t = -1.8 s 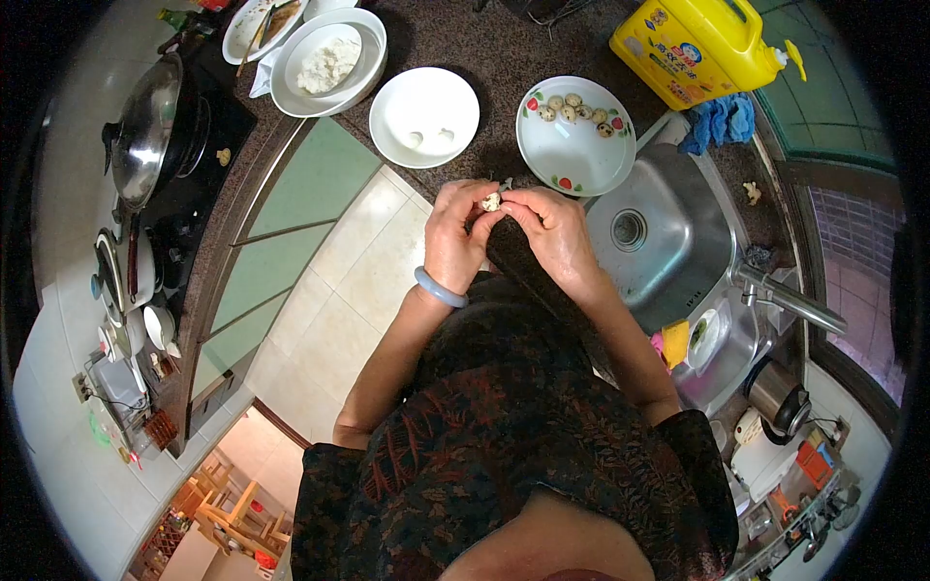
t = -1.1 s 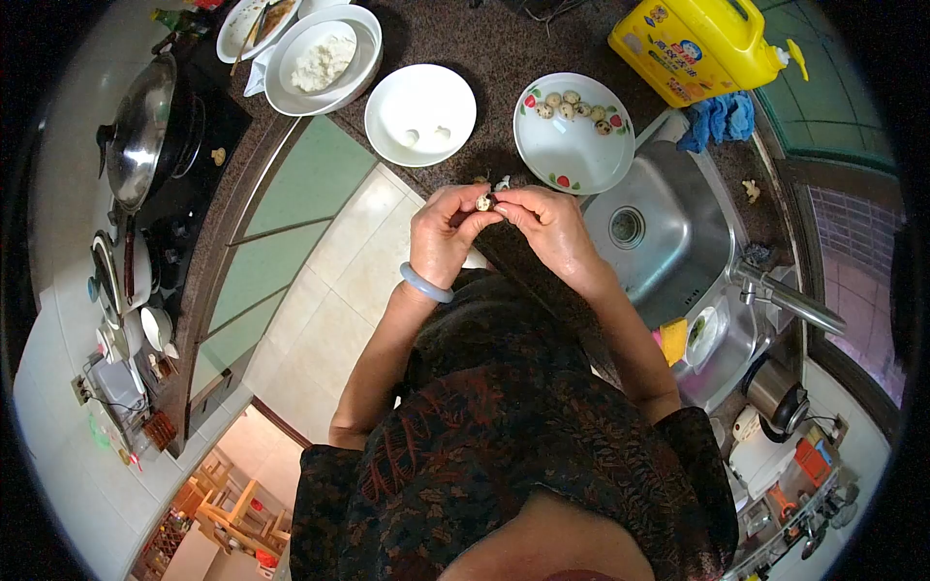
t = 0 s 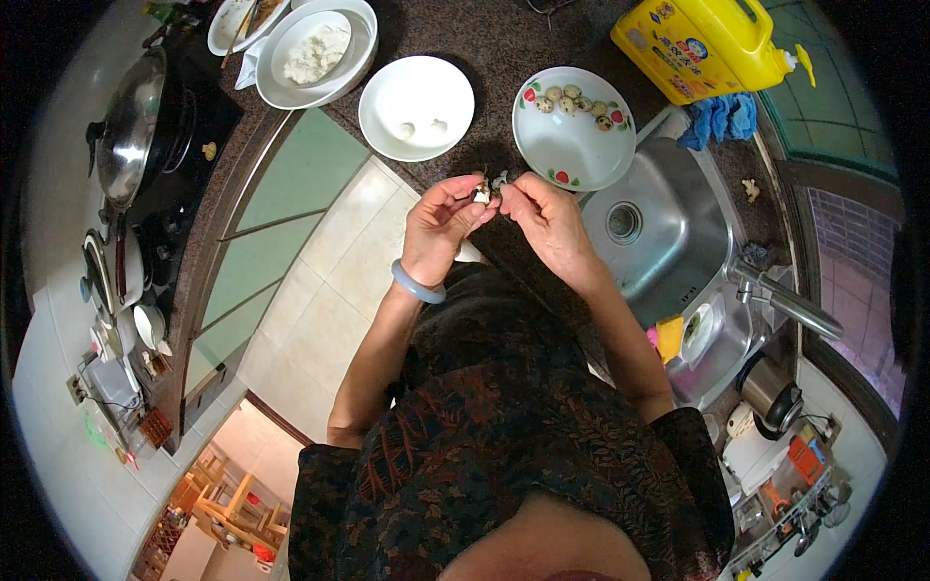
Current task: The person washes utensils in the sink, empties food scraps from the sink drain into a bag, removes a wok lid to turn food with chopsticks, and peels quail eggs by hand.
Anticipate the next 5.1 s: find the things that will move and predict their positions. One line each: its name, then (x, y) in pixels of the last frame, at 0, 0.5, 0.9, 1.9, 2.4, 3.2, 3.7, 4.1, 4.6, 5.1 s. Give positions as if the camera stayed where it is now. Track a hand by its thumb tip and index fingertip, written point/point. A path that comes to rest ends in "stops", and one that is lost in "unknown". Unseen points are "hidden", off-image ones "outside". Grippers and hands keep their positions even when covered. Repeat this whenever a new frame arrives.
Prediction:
quail egg: (481, 193) (483, 200) (482, 198) (480, 202) (488, 204) (488, 208) (491, 210) (485, 204) (488, 207) (483, 201)
left hand: (481, 207)/(480, 179) (487, 211)/(484, 187) (480, 212)/(477, 191) (476, 215)/(480, 189) (491, 216)/(485, 194) (488, 218)/(485, 199) (490, 219)/(486, 199) (483, 213)/(485, 191) (489, 218)/(490, 198) (474, 206)/(481, 187)
right hand: (508, 199)/(513, 196) (498, 206)/(499, 188) (494, 203)/(489, 190) (496, 206)/(498, 192) (505, 209)/(501, 187) (505, 212)/(500, 196) stops

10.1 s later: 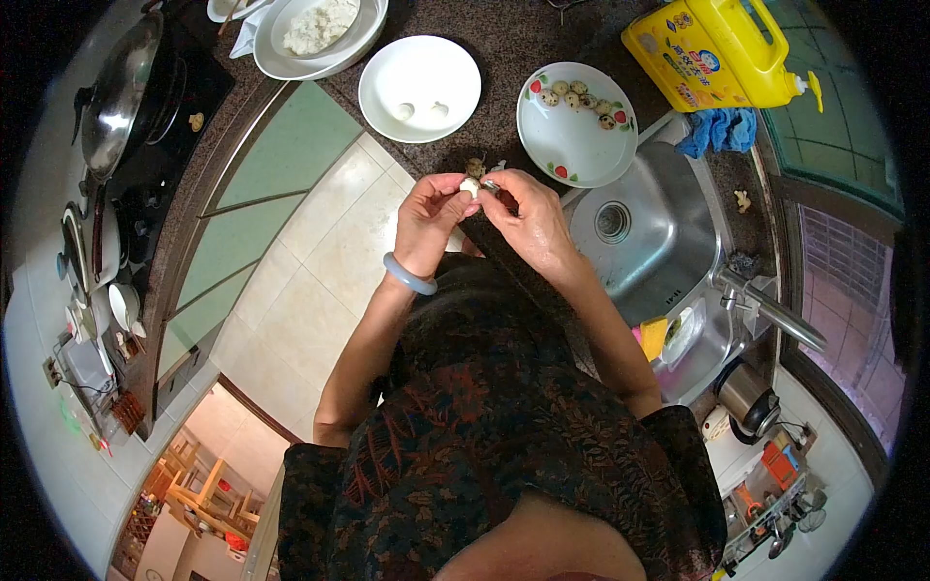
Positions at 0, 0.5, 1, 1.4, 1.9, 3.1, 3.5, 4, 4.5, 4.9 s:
quail egg: (469, 187) (471, 188) (470, 186) (471, 184) (468, 185) (382, 227) (234, 271) (171, 320) stops
left hand: (465, 194)/(464, 180) (474, 196)/(468, 180) (471, 196)/(466, 177) (470, 194)/(470, 174) (467, 188)/(469, 172) (381, 231)/(391, 211) (229, 276)/(237, 259) (169, 324)/(170, 313) stops
right hand: (489, 195)/(494, 182) (487, 194)/(490, 182) (485, 192)/(490, 181) (488, 188)/(497, 180) (485, 193)/(489, 178) (495, 204)/(499, 184) (209, 214)/(208, 205) (147, 202)/(141, 200) (149, 206)/(139, 200) (145, 192)/(162, 184)

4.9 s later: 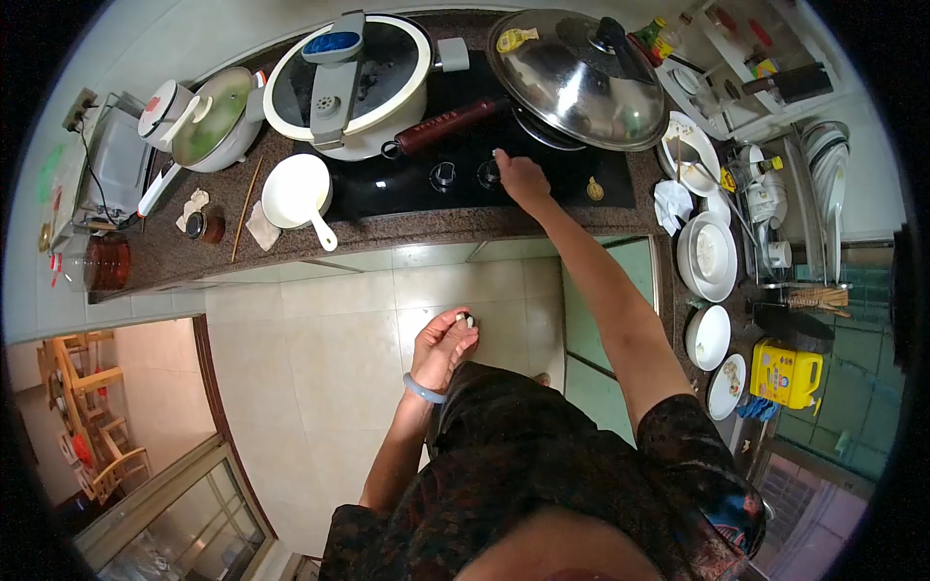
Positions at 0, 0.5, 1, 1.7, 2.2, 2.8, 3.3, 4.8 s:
quail egg: (465, 320) (636, 318) (719, 441) (727, 437) (728, 432) (724, 420) (723, 416) (726, 383)
left hand: (461, 322)/(467, 310) (626, 313)/(633, 307) (712, 435)/(714, 429) (722, 437)/(724, 428) (718, 435)/(723, 424) (718, 420)/(723, 410) (711, 417)/(721, 405) (721, 385)/(721, 377)
right hand: (497, 159)/(511, 177) (660, 338)/(662, 326) (715, 450)/(717, 444) (730, 447)/(734, 442) (725, 438)/(729, 434) (729, 424)/(734, 421) (723, 421)/(726, 415) (703, 421)/(706, 420)

